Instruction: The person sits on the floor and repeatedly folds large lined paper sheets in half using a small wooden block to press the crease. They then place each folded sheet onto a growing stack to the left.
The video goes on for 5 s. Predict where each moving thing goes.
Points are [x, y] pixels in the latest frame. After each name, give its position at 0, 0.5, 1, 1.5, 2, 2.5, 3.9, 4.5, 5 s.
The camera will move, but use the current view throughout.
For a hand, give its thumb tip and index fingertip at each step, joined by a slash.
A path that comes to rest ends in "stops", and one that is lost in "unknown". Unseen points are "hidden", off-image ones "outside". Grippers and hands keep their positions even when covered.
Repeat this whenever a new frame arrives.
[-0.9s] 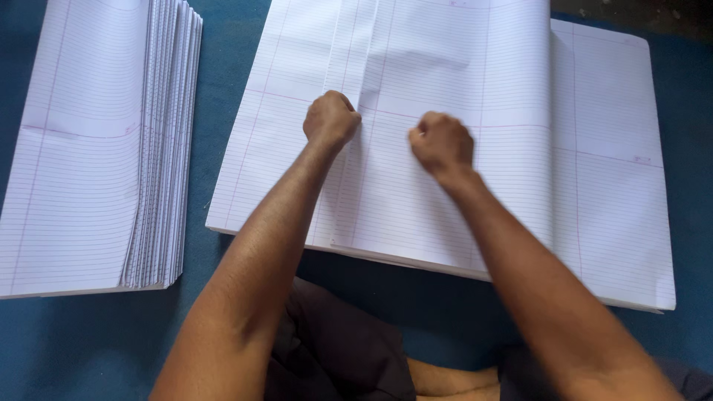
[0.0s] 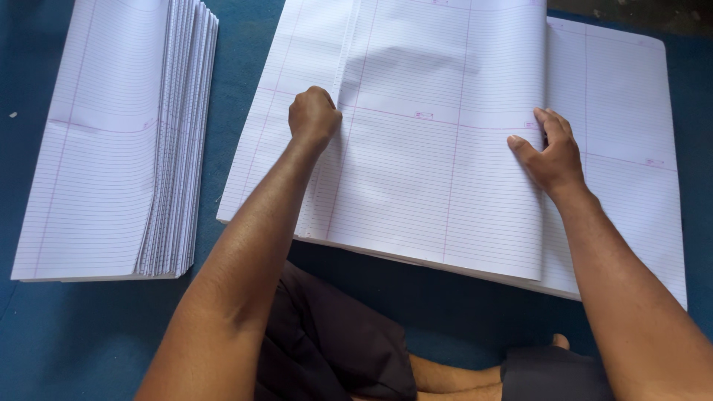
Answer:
small dark wooden block: hidden hidden hidden hidden hidden [688, 234] [540, 155] [544, 182] [548, 90]
left hand: [332, 114]/[332, 112] [326, 117]/[309, 96] [320, 115]/[309, 100] [353, 119]/[350, 123] [387, 132]/[398, 107] [417, 153]/[420, 112] unknown
right hand: [511, 140]/[538, 111] [535, 126]/[545, 106] [523, 134]/[539, 108] [515, 140]/[536, 112] [601, 149]/[603, 142] [689, 225]/[698, 228] [557, 181]/[539, 152] [560, 210]/[541, 192] [555, 106]/[546, 102]

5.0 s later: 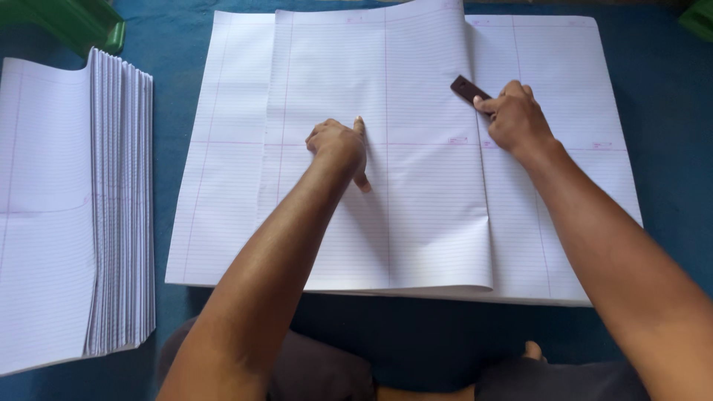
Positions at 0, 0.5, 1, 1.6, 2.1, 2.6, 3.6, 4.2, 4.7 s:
folded lined paper sheets: [373, 145] [372, 141] [373, 141] [371, 144] [371, 146] [372, 146] [370, 150] [369, 150] [386, 159]
small dark wooden block: [475, 96] [469, 37] [468, 16] [458, 84] [457, 187] [463, 282] [562, 185] hidden hidden
left hand: [366, 193]/[358, 118] [367, 188]/[358, 114] [364, 187]/[357, 113] [357, 189]/[357, 115] [365, 196]/[357, 119] [365, 198]/[356, 124] [366, 198]/[345, 141] [268, 164]/[262, 164] [273, 167]/[270, 165]
right hand: [484, 111]/[475, 108] [472, 51]/[469, 47] [483, 38]/[470, 14] [481, 99]/[461, 85] [486, 206]/[460, 186] [507, 297]/[471, 281] [570, 215]/[574, 184] [492, 176]/[504, 161] [485, 166]/[483, 165]

